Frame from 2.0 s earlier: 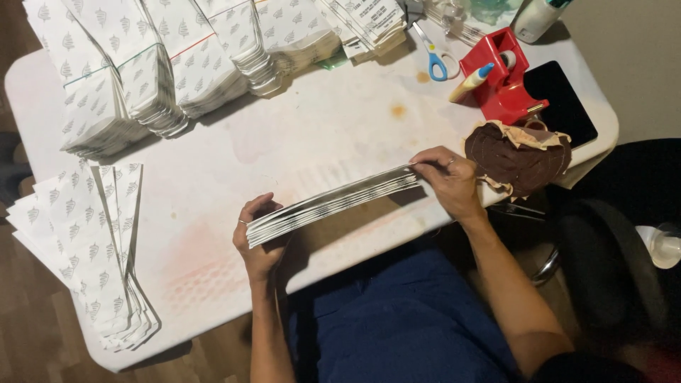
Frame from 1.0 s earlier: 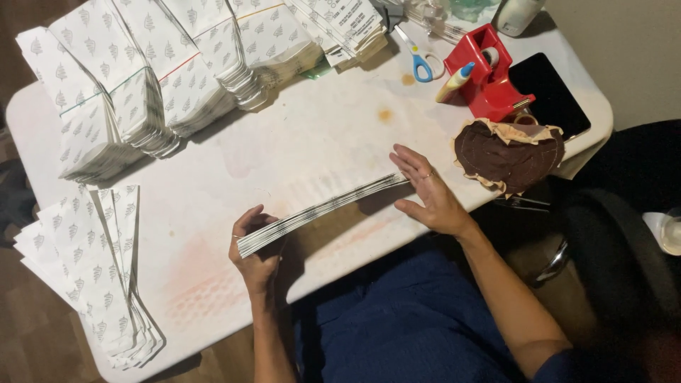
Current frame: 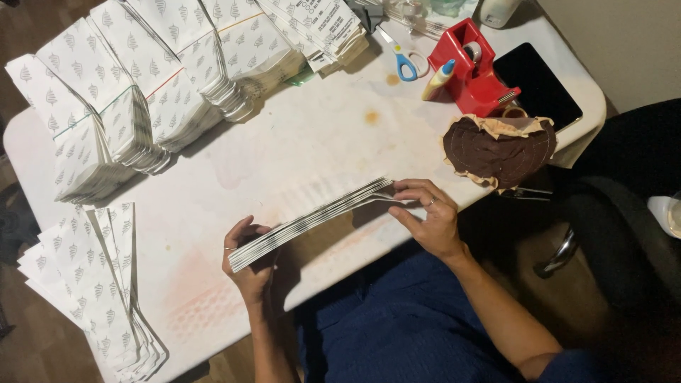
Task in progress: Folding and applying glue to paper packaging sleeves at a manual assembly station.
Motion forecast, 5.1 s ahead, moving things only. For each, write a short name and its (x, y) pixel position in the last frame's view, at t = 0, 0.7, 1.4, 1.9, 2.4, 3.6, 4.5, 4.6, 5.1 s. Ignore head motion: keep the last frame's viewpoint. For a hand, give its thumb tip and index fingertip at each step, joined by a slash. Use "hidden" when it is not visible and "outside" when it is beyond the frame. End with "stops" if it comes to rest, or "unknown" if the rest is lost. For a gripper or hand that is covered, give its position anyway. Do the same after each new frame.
stack of white leaf-print paper sleeves: (311, 220) (310, 220) (309, 211) (311, 210) (312, 216) (276, 207) (282, 202) stops
left hand: (286, 236)/(253, 218) (287, 235)/(254, 217) (275, 235)/(252, 220) (282, 241)/(248, 215) (280, 238)/(251, 221) (334, 272)/(328, 268) (331, 265)/(329, 271) (332, 264)/(330, 272) (330, 263)/(319, 267)
right hand: (389, 206)/(395, 194) (388, 201)/(396, 183) (384, 185)/(382, 173) (380, 193)/(378, 155) (384, 200)/(379, 171) (345, 266)/(339, 262) (339, 257)/(344, 259) (339, 256)/(344, 258) (333, 259)/(337, 248)

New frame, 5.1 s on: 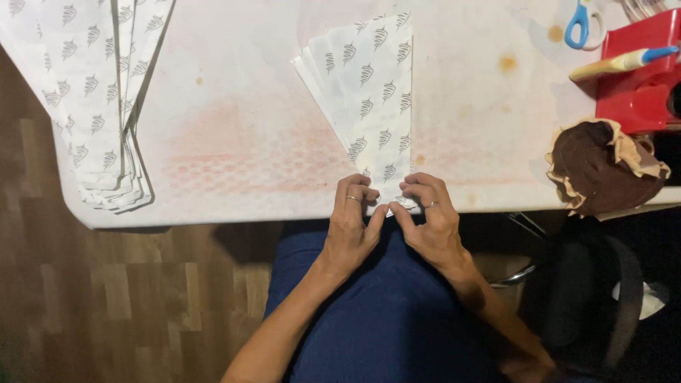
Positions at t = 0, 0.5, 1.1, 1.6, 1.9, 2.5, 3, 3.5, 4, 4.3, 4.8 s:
stack of white leaf-print paper sleeves: (371, 111) (370, 114) (368, 116) (370, 115) (369, 115) (370, 115) (365, 99) (381, 140) (397, 139) (398, 144) (406, 144)
left hand: (386, 203)/(373, 201) (393, 206)/(376, 198) (380, 207)/(372, 199) (391, 204)/(374, 195) (378, 203)/(374, 191) (370, 185)/(334, 149) (370, 167)/(329, 133) (329, 139)/(311, 75) (347, 143)/(330, 95) (345, 145)/(331, 97) (354, 145)/(341, 97)
right hand: (393, 201)/(405, 192) (400, 199)/(405, 193) (389, 200)/(403, 194) (407, 194)/(406, 194) (405, 193)/(406, 192) (397, 158)/(424, 131) (403, 149)/(405, 130) (499, 147)/(523, 126) (578, 158)/(586, 168) (561, 189)/(588, 168) (471, 185)/(529, 133)

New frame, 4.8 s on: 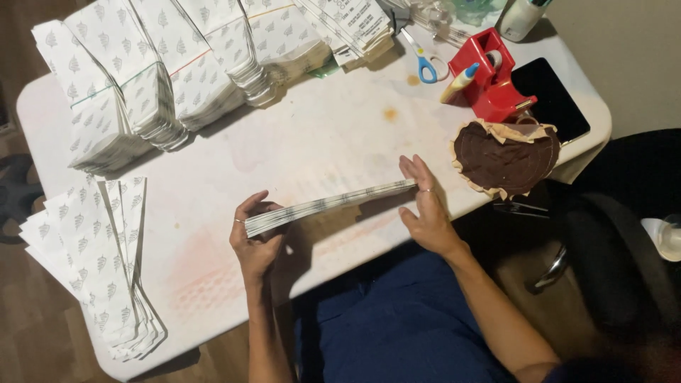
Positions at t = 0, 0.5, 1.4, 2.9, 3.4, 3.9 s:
stack of white leaf-print paper sleeves: (330, 203) (329, 217) (311, 229) hidden hidden hidden
left hand: (292, 221)/(265, 193) (274, 233)/(253, 212) (239, 244)/(215, 230) (482, 156)/(486, 132) (474, 156)/(466, 155) (475, 158)/(467, 146)
right hand: (403, 210)/(415, 156) (404, 210)/(409, 194) (377, 211)/(376, 183) (483, 158)/(491, 139) (486, 164)/(492, 160) (491, 169)/(502, 175)

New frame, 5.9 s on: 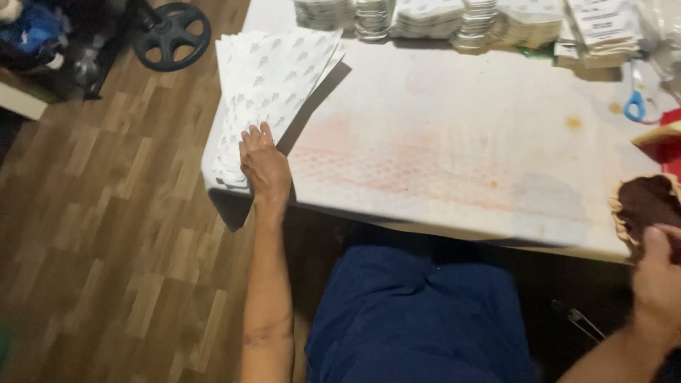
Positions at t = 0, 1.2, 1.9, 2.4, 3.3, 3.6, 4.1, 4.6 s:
white leaf-print paper sleeve: hidden (541, 141) (542, 147) (540, 146) (552, 150) (600, 156) (610, 155) (610, 155)
white leaf-print paper sleeve: hidden (447, 135) (447, 135) (447, 135) (448, 130) (500, 140) (534, 148) (536, 154)
left hand: (272, 152)/(262, 127) (496, 223)/(494, 193) (525, 228)/(521, 222) (523, 226)/(517, 222) (478, 216)/(475, 186) (534, 240)/(513, 192) (542, 248)/(561, 207) (540, 235)/(543, 224)
right hand: (641, 229)/(648, 225) (515, 222)/(519, 201) (536, 230)/(540, 223) (537, 224)/(544, 225) (525, 232)/(533, 209) (564, 239)/(576, 219) (562, 237)/(573, 217) (555, 236)/(560, 227)

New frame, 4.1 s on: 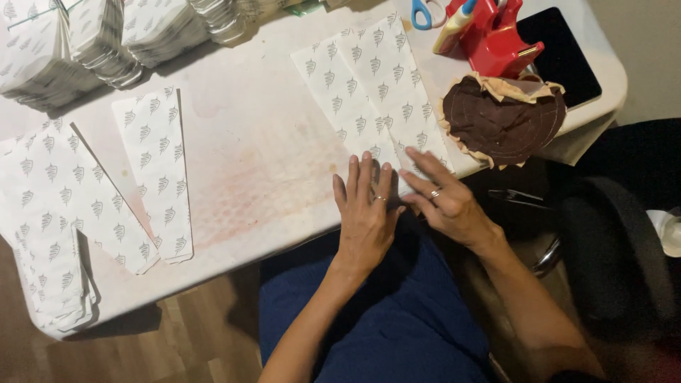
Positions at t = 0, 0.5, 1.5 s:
left hand: (401, 206)/(386, 166) (386, 201)/(380, 191) (381, 197)/(391, 171)
right hand: (402, 195)/(398, 173) (394, 198)/(393, 188) (425, 176)/(419, 160)

